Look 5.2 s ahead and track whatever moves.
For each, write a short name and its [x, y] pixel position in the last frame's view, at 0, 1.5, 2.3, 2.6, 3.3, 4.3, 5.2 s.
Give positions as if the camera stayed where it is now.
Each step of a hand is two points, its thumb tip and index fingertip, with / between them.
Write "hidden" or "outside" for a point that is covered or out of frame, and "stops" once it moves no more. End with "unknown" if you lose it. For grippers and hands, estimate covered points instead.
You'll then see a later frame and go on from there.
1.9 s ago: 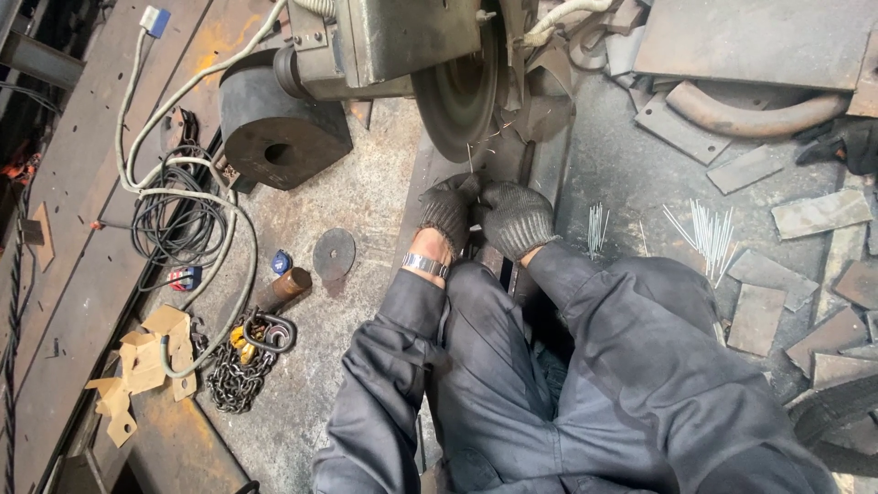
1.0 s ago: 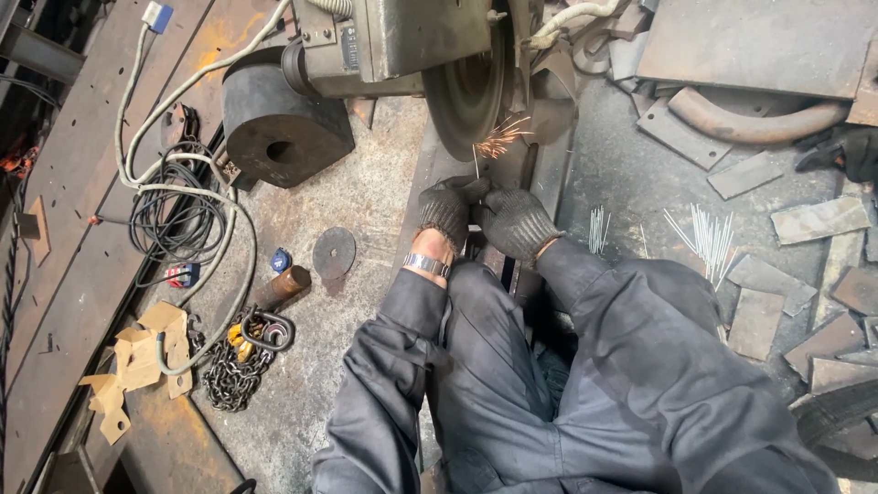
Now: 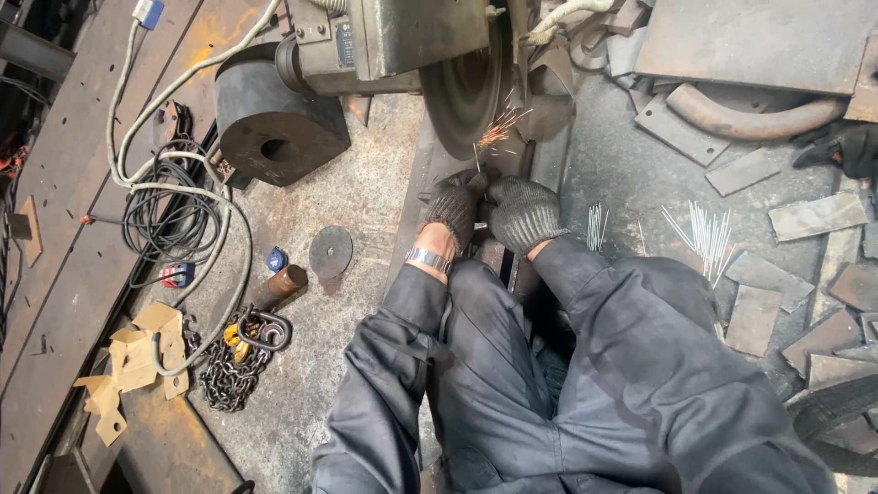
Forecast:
left hand: [488, 171]/[489, 169] [492, 177]/[494, 178] [485, 184]/[476, 178] [490, 180]/[485, 176] [491, 176]/[485, 172] [485, 173]/[484, 168] [468, 176]/[478, 172]

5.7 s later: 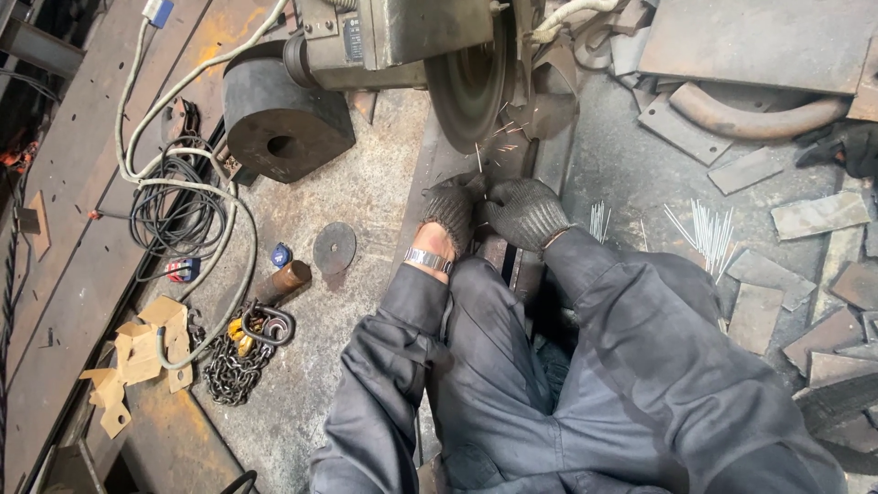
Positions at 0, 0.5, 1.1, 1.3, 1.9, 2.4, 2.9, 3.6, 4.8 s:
thin silver metal rod: [480, 166] [478, 169] [506, 192] [506, 191] [493, 173] [489, 165] [483, 166] stops
left hand: [484, 177]/[479, 175] [480, 181]/[473, 177] [511, 196]/[506, 181] [512, 194]/[511, 178] [502, 179]/[508, 174] [491, 175]/[495, 172] [487, 180]/[489, 174] [491, 177]/[493, 173] [482, 174]/[487, 171]
right hand: [485, 204]/[494, 208] [477, 207]/[491, 213] [495, 206]/[498, 207] [495, 193]/[519, 198] [492, 203]/[509, 217] [491, 202]/[499, 210] [492, 199]/[494, 206] [493, 201]/[508, 211] [489, 202]/[498, 203]

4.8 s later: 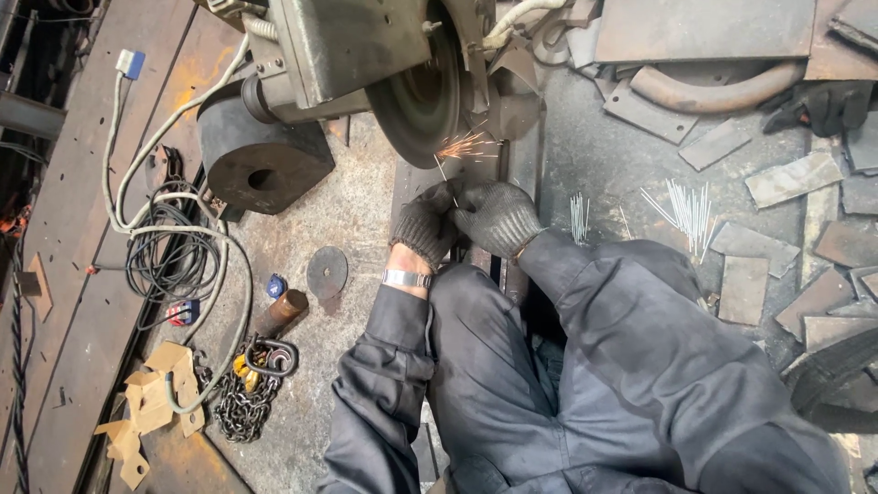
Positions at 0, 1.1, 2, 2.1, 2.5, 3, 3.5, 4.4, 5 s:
thin silver metal rod: [446, 180] [654, 214] [638, 236] stops
thin silver metal rod: hidden hidden hidden hidden hidden [729, 155] [541, 213] [484, 192] [472, 188]
left hand: [447, 182]/[452, 179] [436, 280]/[422, 256] [425, 276]/[427, 262] [423, 277]/[424, 263] [419, 278]/[417, 269] [441, 268]/[414, 254] [542, 222]/[542, 210] [496, 201]/[496, 195] [474, 211]/[482, 192]
right hand: [455, 210]/[465, 210] [652, 235]/[662, 241] [638, 212]/[654, 202] [646, 192]/[657, 207] [669, 221]/[670, 203] [721, 174]/[722, 148] [555, 229]/[569, 162] [500, 226]/[500, 225] [477, 220]/[487, 223]

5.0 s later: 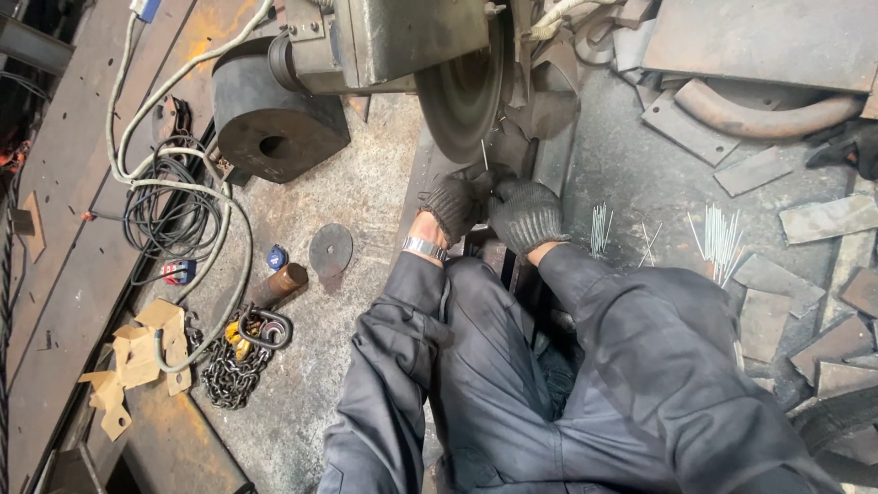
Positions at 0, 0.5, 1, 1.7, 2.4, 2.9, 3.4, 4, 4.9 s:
left hand: [484, 188]/[494, 170] [482, 179]/[483, 169] [483, 184]/[484, 176] [483, 176]/[475, 168] [486, 170]/[487, 166] stops

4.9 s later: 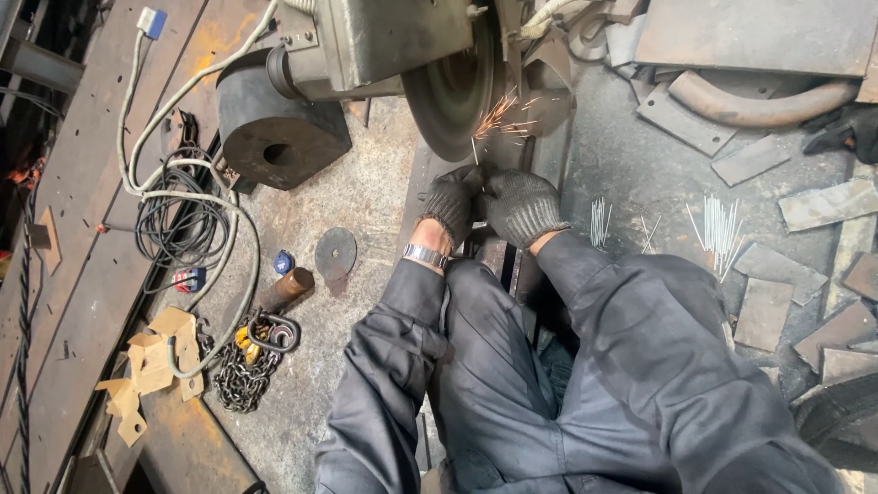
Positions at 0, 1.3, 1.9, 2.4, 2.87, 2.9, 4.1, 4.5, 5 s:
thin silver metal rod: [476, 161] [470, 164] [473, 163] [470, 166] [469, 167] [468, 167] [470, 167] [470, 174] [484, 189]
left hand: [481, 172]/[479, 169] [477, 170]/[475, 170] [479, 171]/[479, 166] [477, 174]/[471, 167] [477, 177]/[473, 171] [478, 177]/[473, 170] [479, 175]/[478, 170] [481, 187]/[485, 179] [498, 196]/[500, 179]
right hand: [477, 195]/[494, 203] [475, 196]/[493, 201] [476, 198]/[494, 203] [478, 201]/[491, 204] [470, 200]/[484, 205] [473, 202]/[486, 206] [475, 197]/[484, 204] [478, 209]/[483, 212] [502, 218]/[507, 214]

